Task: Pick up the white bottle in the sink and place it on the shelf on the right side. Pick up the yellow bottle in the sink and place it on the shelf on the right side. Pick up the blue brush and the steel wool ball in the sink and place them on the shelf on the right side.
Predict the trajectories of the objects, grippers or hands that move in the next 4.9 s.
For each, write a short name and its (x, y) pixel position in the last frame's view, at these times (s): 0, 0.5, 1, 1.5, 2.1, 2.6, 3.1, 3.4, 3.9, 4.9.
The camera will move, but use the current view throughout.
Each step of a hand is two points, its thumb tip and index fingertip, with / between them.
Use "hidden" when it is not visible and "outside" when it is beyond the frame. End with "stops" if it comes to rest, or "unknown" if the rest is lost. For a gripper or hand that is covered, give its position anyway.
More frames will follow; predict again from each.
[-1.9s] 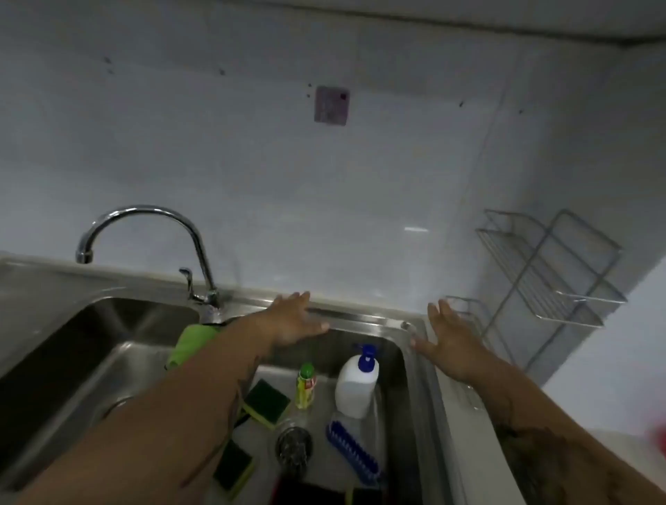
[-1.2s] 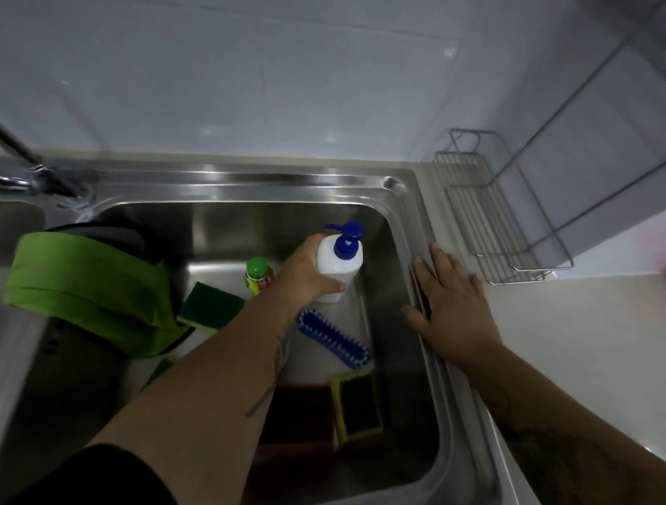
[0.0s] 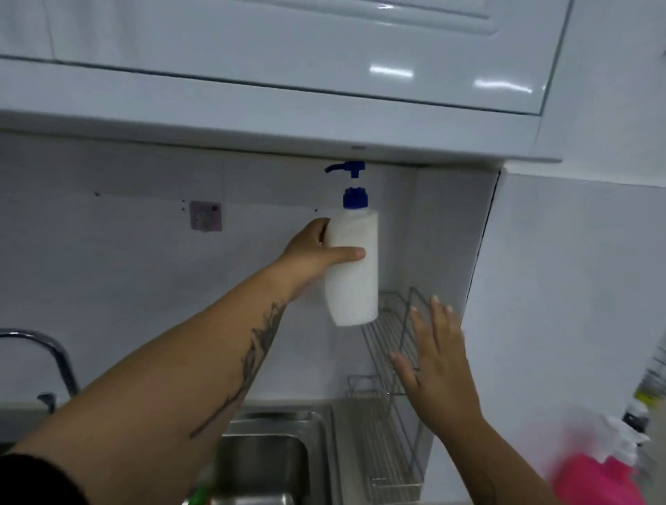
white pump bottle with blue top: (352, 260) (387, 276) (392, 269) stops
small yellow bottle with green cap: outside outside outside outside outside (258, 355) (380, 269) (383, 296) stops
left hand: (366, 253)/(347, 225) (399, 274)/(383, 248) (373, 292)/(349, 265) (214, 498)/(205, 463) (205, 504)/(199, 496) (258, 327)/(253, 323) (388, 244)/(384, 237) (398, 276)/(393, 268) (381, 302)/(354, 275) outside
right hand: (394, 349)/(413, 308) (404, 342)/(421, 311) (401, 345)/(407, 323) outside/(301, 479) outside (304, 447)/(320, 393) (394, 330)/(416, 299) (398, 333)/(414, 303) (393, 336)/(398, 313) outside

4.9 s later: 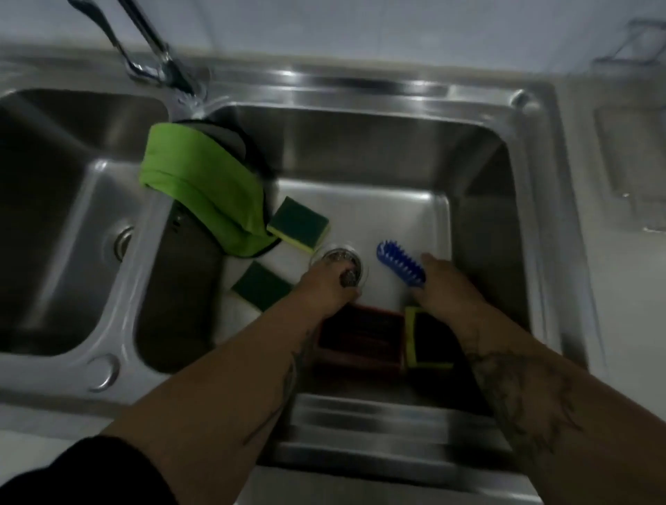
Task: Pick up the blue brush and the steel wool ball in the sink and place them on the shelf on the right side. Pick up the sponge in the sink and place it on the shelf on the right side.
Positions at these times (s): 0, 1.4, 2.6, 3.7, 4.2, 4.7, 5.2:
blue scrub brush: (403, 264) hidden outside stops
steel wool ball: (341, 268) outside hidden outside stops
yellow and green sponge: (298, 224) (298, 224) (298, 224) (298, 224) (298, 224) (294, 224) (454, 109)
yellow and green sponge: (261, 286) (261, 286) (261, 286) (261, 286) (261, 286) (279, 297) (306, 275)
left hand: (363, 293)/(354, 268) outside unknown

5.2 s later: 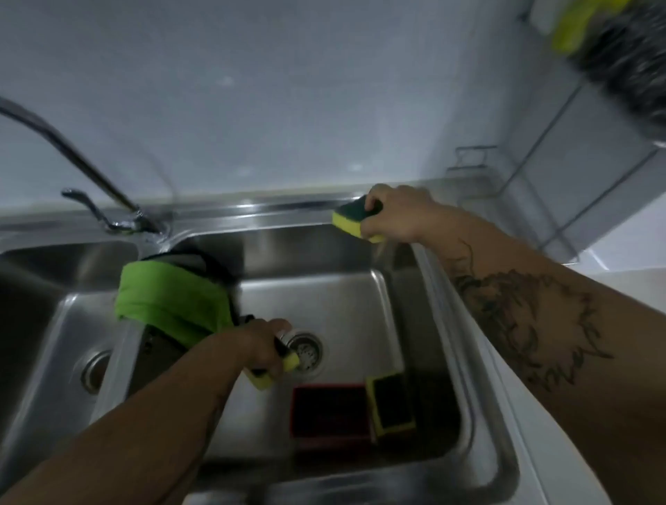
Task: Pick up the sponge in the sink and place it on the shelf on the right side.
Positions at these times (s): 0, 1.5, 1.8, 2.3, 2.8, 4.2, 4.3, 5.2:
yellow and green sponge: (357, 219) (488, 196) stops
yellow and green sponge: (271, 364) (519, 170) (501, 187) (506, 178) (495, 183) stops
yellow and green sponge: (390, 404) (390, 404) (390, 404) (390, 404) (390, 404) (502, 163) (501, 162) (496, 163)
left hand: (283, 383)/(286, 328) (518, 190)/(511, 137) (493, 207)/(494, 159) (515, 203)/(506, 149) (399, 381)/(379, 329) (510, 187)/(499, 141) (508, 188)/(500, 140) (327, 415)/(326, 401)
right hand: (363, 232)/(366, 212) (498, 286)/(520, 252) (493, 288)/(519, 251) (489, 290)/(524, 250) (442, 373)/(465, 318) (483, 263)/(512, 230) (481, 264)/(511, 230) (439, 376)/(462, 324)

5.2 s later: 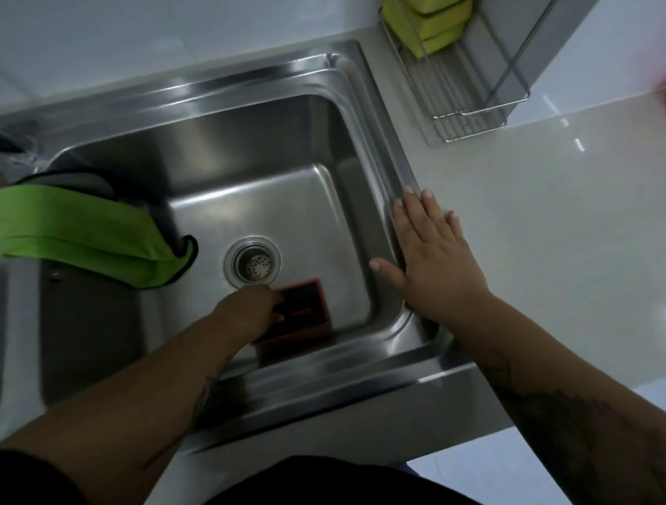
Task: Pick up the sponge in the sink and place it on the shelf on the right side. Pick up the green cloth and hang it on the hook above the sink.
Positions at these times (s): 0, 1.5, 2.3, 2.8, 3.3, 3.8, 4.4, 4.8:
red and black sponge: (293, 318) (456, 96) (479, 76) stops
green cloth with black trim: (92, 233) (92, 233) (92, 233) (63, 234) (64, 231) outside outside outside
left hand: (282, 318)/(281, 305) (488, 50)/(444, 72) outside/(14, 208) (5, 250)/(40, 262) outside/(15, 204) outside outside outside
right hand: (375, 256)/(400, 198) (454, 239)/(470, 184) (79, 218)/(98, 173) outside/(1, 179) (18, 234)/(34, 210) outside unknown

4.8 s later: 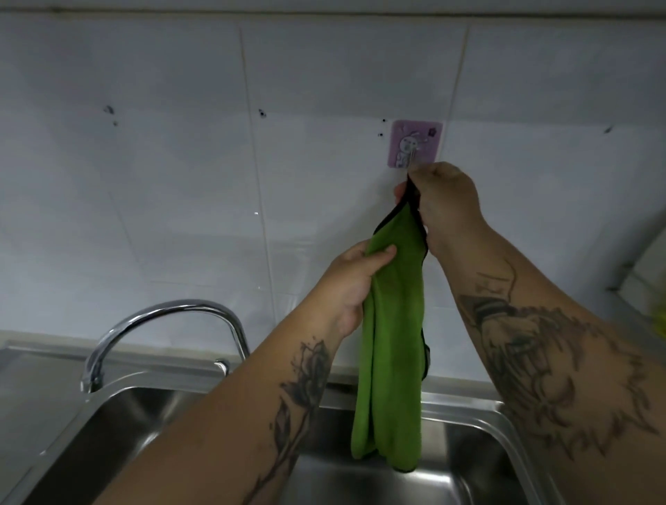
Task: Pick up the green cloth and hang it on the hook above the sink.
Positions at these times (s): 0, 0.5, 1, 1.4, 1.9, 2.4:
green cloth with black trim: (393, 333) (388, 335) (389, 328) (395, 328) (396, 331) (396, 375)
left hand: (396, 250)/(402, 247) (397, 250)/(403, 248) (339, 332)/(346, 312) (286, 367)/(288, 363) (287, 369)/(288, 368) (305, 312)/(282, 304)
right hand: (413, 168)/(405, 179) (405, 174)/(408, 183) (441, 336)/(439, 335) (503, 376)/(500, 386) (506, 373)/(504, 391) (509, 339)/(513, 329)

